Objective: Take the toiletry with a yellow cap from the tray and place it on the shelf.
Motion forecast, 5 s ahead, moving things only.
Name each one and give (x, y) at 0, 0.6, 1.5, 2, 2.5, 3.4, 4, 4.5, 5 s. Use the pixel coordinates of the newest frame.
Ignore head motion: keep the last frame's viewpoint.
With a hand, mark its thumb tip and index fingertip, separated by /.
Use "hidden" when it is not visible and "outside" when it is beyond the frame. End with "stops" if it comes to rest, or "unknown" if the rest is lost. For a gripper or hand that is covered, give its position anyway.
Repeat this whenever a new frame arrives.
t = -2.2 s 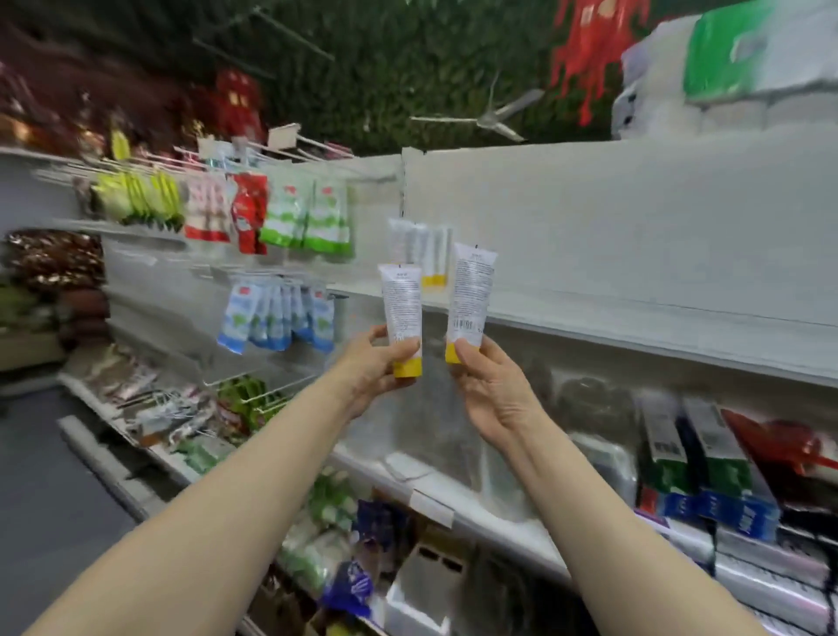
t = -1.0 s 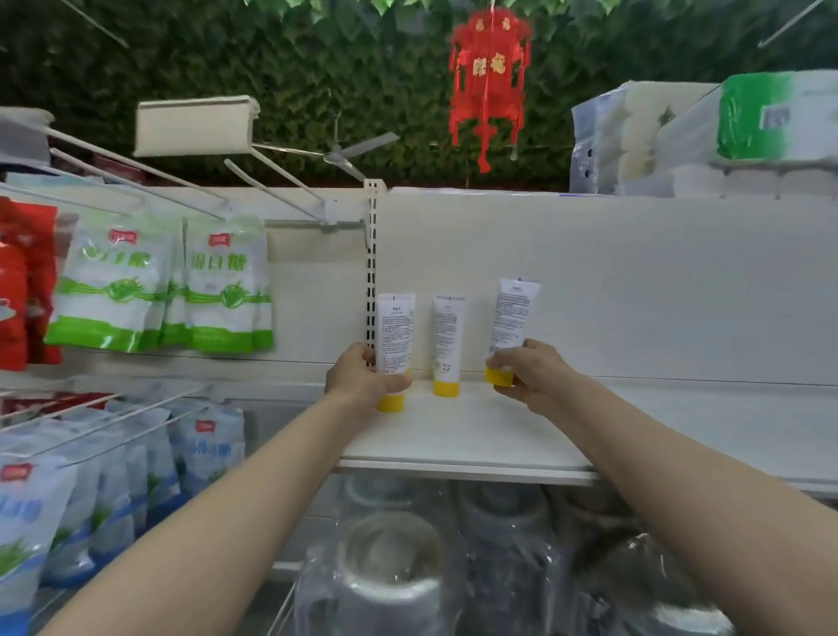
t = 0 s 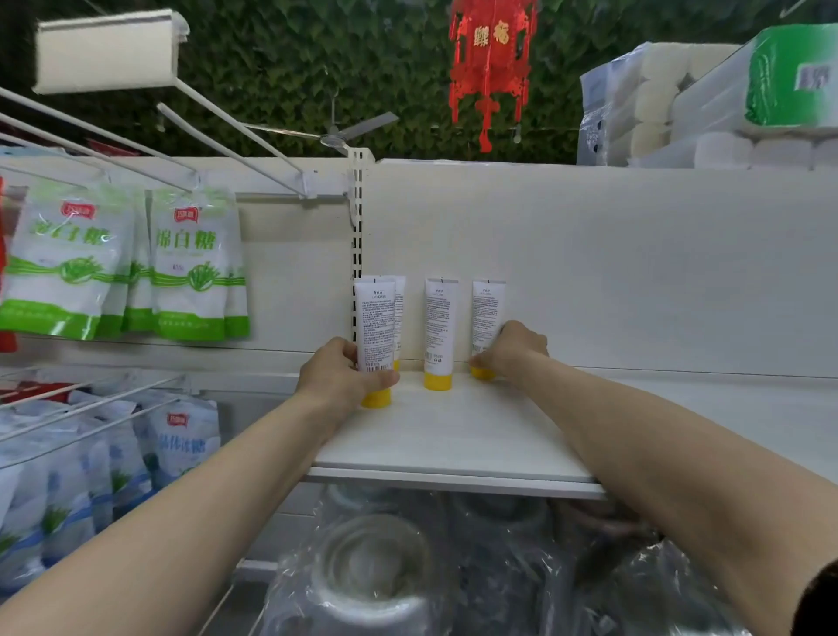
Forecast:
left hand: (400, 375)/(369, 361) (400, 374)/(369, 358) (402, 363)/(356, 353) (445, 336)/(361, 292) unknown
right hand: (467, 358)/(495, 345) (472, 359)/(497, 348) (493, 363)/(535, 337) (675, 359)/(711, 308) unknown

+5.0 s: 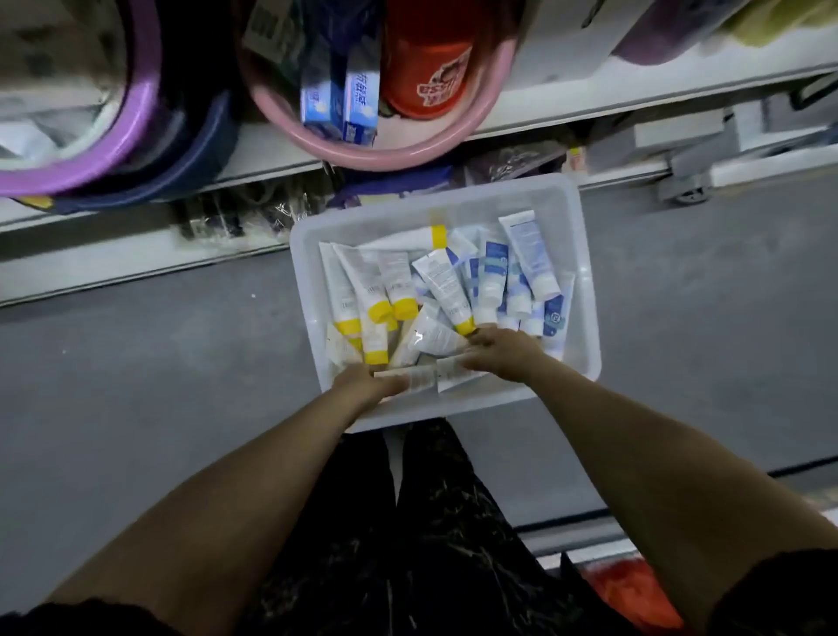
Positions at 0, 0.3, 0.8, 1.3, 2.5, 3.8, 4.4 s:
white tube with yellow cap: (403, 380) (405, 374) (394, 356) (315, 341) hidden hidden hidden
white tube with yellow cap: (462, 370) (462, 372) (461, 356) (419, 344) hidden hidden hidden
left hand: (414, 378)/(390, 378) (411, 383)/(393, 377) (408, 361)/(396, 357) (272, 347)/(287, 336) unknown
right hand: (454, 360)/(466, 346) (456, 369)/(466, 362) (471, 364)/(473, 358) (411, 341)/(404, 339) unknown

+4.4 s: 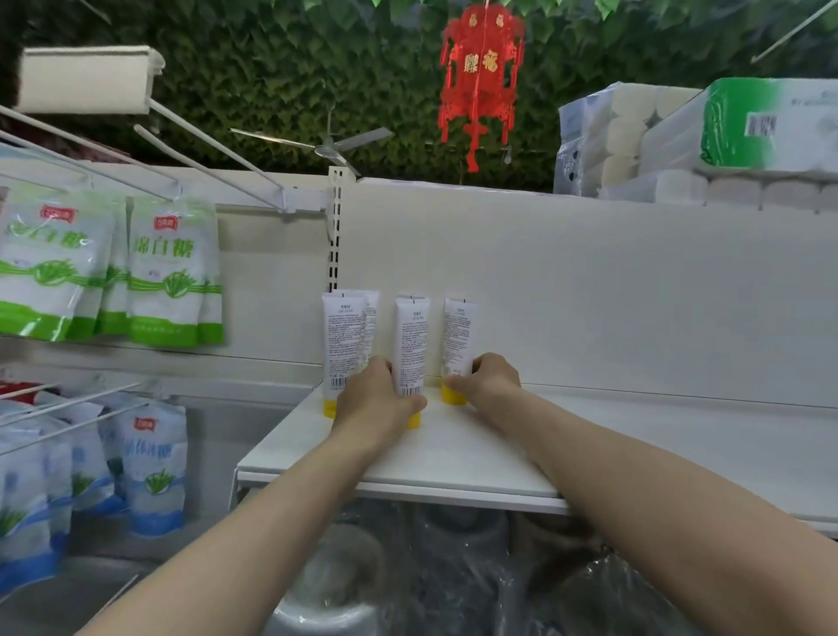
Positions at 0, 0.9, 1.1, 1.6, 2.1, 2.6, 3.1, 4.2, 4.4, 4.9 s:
left hand: (423, 393)/(401, 374) (418, 390)/(398, 374) (417, 389)/(396, 375) (418, 389)/(395, 373) (429, 379)/(385, 350) outside outside outside outside outside
right hand: (447, 375)/(461, 377) (446, 381)/(463, 381) (445, 380)/(463, 380) (446, 381)/(466, 378) (524, 380)/(551, 365) outside unknown

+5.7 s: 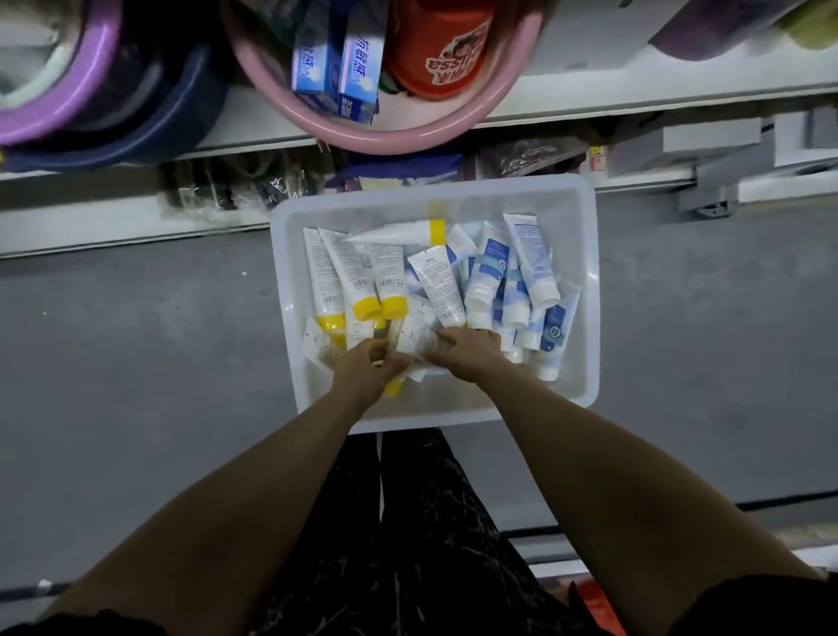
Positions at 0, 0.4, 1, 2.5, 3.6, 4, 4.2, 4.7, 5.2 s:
white tube with yellow cap: (402, 351) (403, 350) (419, 349) hidden hidden hidden hidden hidden hidden
white tube with yellow cap: (429, 345) (428, 353) (452, 343) hidden hidden hidden hidden hidden hidden
left hand: (407, 363)/(390, 351) (413, 364)/(391, 352) (434, 374)/(410, 370) unknown
right hand: (418, 350)/(435, 334) (423, 355)/(444, 348) (452, 344)/(456, 342) unknown

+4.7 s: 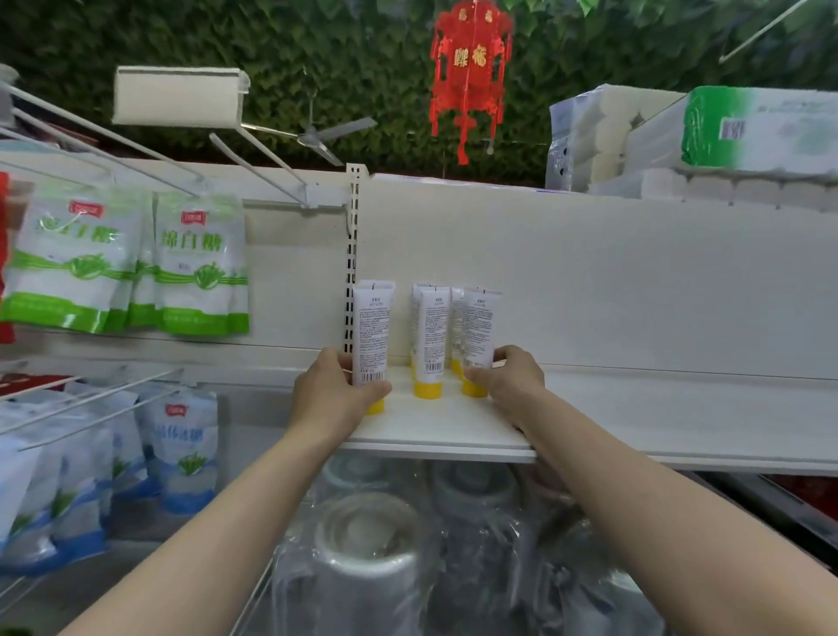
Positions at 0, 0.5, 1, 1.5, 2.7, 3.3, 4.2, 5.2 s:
white tube with yellow cap: (372, 345) (372, 346) (370, 345) (368, 347) (366, 346) (431, 377) hidden hidden
white tube with yellow cap: (479, 342) (481, 343) (477, 341) (478, 344) (478, 345) (572, 371) hidden hidden
left hand: (389, 383)/(358, 367) (389, 384)/(357, 367) (389, 382)/(356, 366) (386, 384)/(355, 367) (390, 381)/(349, 355) (742, 431)/(656, 377) outside outside
right hand: (466, 364)/(486, 358) (467, 367)/(488, 358) (466, 366)/(489, 359) (468, 368)/(489, 359) (477, 363)/(510, 354) outside outside outside

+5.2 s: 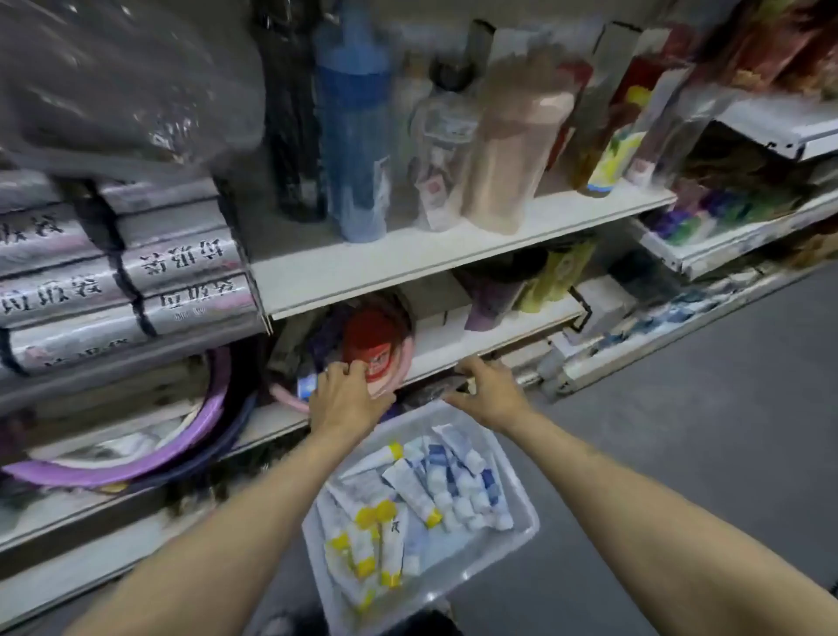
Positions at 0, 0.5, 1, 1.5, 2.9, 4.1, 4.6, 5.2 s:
white tube with yellow cap: (351, 505) (351, 505) (347, 494) (347, 494) outside hidden hidden hidden
white tube with yellow cap: (411, 492) (411, 492) (404, 482) (406, 485) outside hidden hidden hidden
left hand: (395, 392)/(365, 373) (387, 521)/(359, 522) (371, 501)/(347, 513) (361, 484)/(343, 507) outside unknown
right hand: (440, 395)/(458, 374) (418, 508)/(429, 500) (392, 490)/(397, 502) (374, 493)/(382, 507) outside unknown

